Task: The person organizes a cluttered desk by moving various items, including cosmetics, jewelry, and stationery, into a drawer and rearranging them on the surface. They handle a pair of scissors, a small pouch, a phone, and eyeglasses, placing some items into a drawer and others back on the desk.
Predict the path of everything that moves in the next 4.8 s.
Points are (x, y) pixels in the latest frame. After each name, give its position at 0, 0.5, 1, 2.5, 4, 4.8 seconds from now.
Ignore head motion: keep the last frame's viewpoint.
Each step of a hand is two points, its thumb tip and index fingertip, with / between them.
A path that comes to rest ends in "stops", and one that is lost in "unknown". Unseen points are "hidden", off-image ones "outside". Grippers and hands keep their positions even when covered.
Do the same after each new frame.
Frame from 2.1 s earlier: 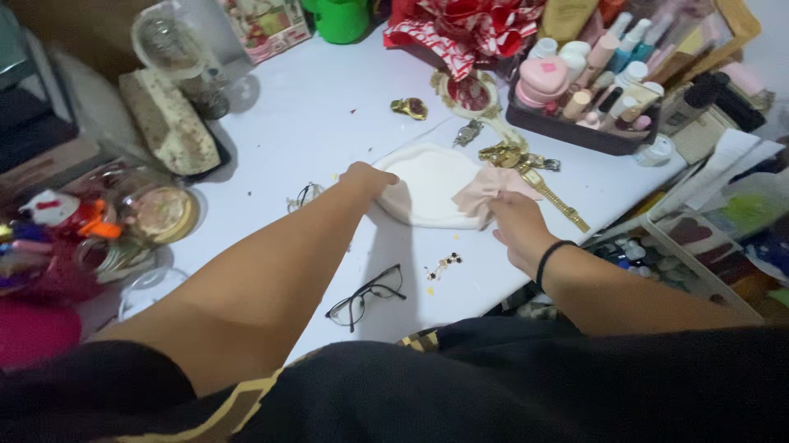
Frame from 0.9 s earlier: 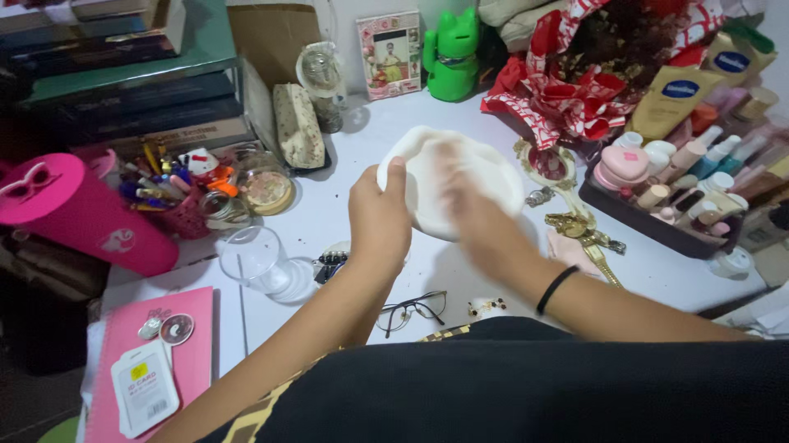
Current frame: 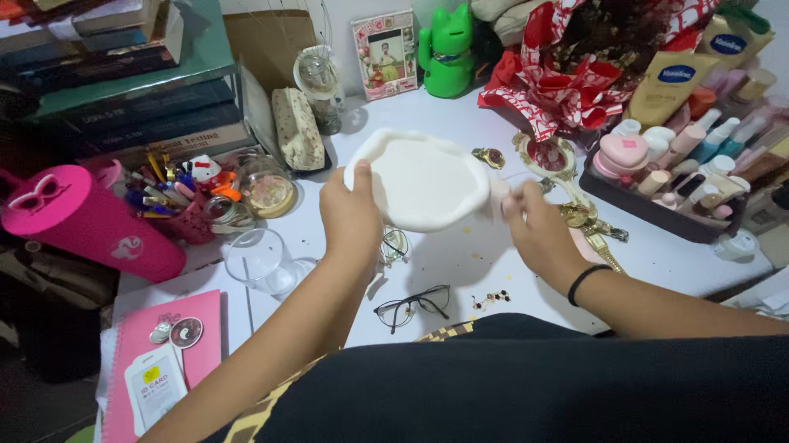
white wavy-edged oval tray: (419, 180) (468, 225) (453, 222) (476, 224) (462, 234) (462, 234)
beige-pink wiping cloth: (496, 197) (508, 197) (528, 202) (666, 224) (635, 237) (619, 235)
light pink lens cloth: (583, 246) (583, 246) (583, 246) (583, 246) (583, 246) (553, 234)
black-framed eyeglasses: (413, 306) (413, 306) (413, 306) (413, 306) (429, 285) (446, 244)
left hand: (362, 161)/(366, 171) (426, 196)/(421, 209) (404, 198)/(405, 215) (427, 211)/(416, 208) (419, 293)/(416, 289) (444, 241)/(447, 247)
right hand: (505, 198)/(511, 200) (497, 188)/(507, 186) (519, 212)/(521, 214) (680, 253)/(680, 251) (662, 234)/(658, 234) (554, 248)/(560, 247)

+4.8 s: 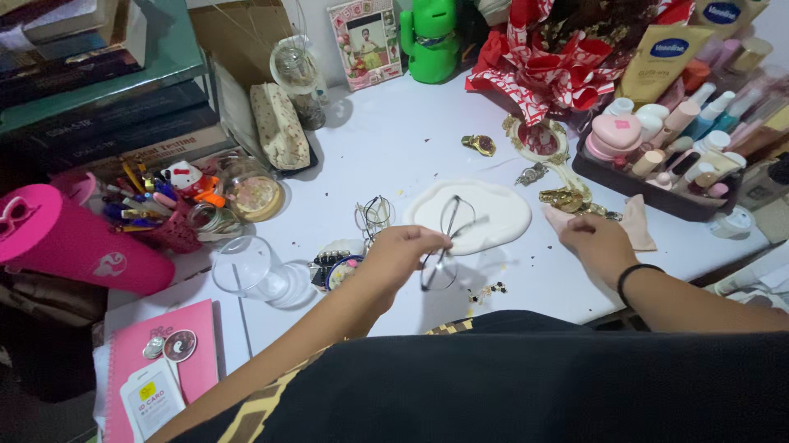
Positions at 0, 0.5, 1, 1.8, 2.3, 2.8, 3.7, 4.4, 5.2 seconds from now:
light pink lens cloth: (558, 221) (532, 214) (451, 174) (478, 156) (473, 155) (479, 165) (448, 176) (492, 154) (440, 218)
black-framed eyeglasses: (446, 241) (444, 223) (450, 238) (459, 213) (442, 218) (444, 223) (418, 178) (428, 173) (418, 163)
left hand: (445, 242)/(448, 247) (437, 221)/(442, 230) (450, 212)/(463, 211) (443, 204)/(436, 215) (433, 196)/(429, 204) (435, 195)/(439, 203) (401, 172)/(423, 170) (402, 184)/(416, 181) (395, 175)/(409, 182)
right hand: (560, 236)/(566, 235) (561, 197)/(545, 203) (465, 209)/(461, 195) (476, 152)/(458, 151) (466, 153)/(445, 154) (466, 155)/(449, 164) (439, 215)/(421, 205) (478, 195)/(462, 193) (453, 201)/(441, 210)

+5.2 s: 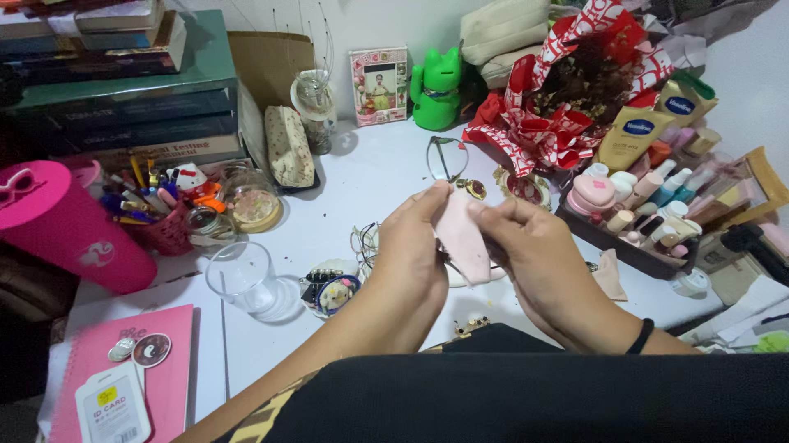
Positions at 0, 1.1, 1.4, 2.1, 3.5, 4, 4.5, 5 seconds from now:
light pink lens cloth: (462, 234) (460, 221) (465, 217) (489, 223) (495, 240) (482, 243) (463, 247) (461, 247)
black-framed eyeglasses: (446, 185) (438, 185) (437, 185) (451, 186) (458, 202) (449, 216) stops
left hand: (437, 188)/(448, 196) (430, 197)/(441, 200) (433, 193)/(445, 198) (470, 192)/(475, 192) (441, 207)/(446, 199) (453, 213)/(463, 218) (452, 218)/(464, 217) (454, 212)/(466, 214)
right hand: (487, 214)/(473, 222) (452, 227)/(436, 224) (448, 222)/(440, 234) (510, 187)/(478, 206) (481, 222)/(475, 238) (495, 204)/(469, 230) (470, 247)/(457, 246) (463, 243)/(453, 249)

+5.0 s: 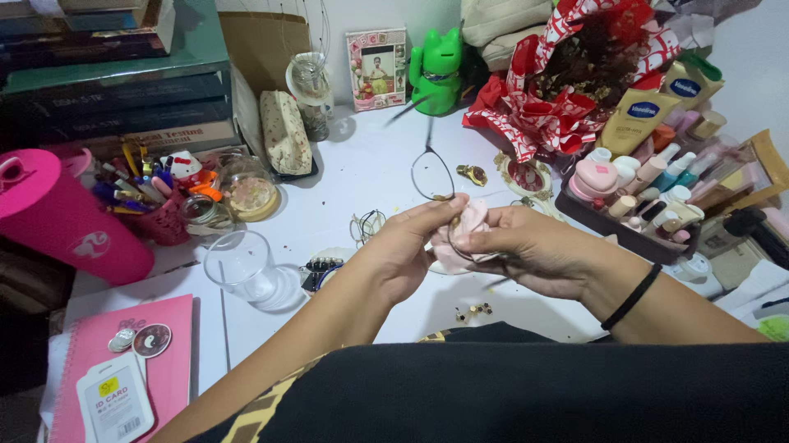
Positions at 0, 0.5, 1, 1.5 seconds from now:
light pink lens cloth: (461, 236) (479, 225) (484, 219) (504, 251)
black-framed eyeglasses: (444, 203) (445, 197) (445, 172) (450, 193)
left hand: (455, 200)/(468, 203) (447, 194)/(451, 199) (445, 183)/(448, 185) (445, 201)/(450, 203)
right hand: (463, 232)/(453, 238) (494, 204)/(467, 212) (510, 194)/(481, 198) (484, 247)/(474, 250)

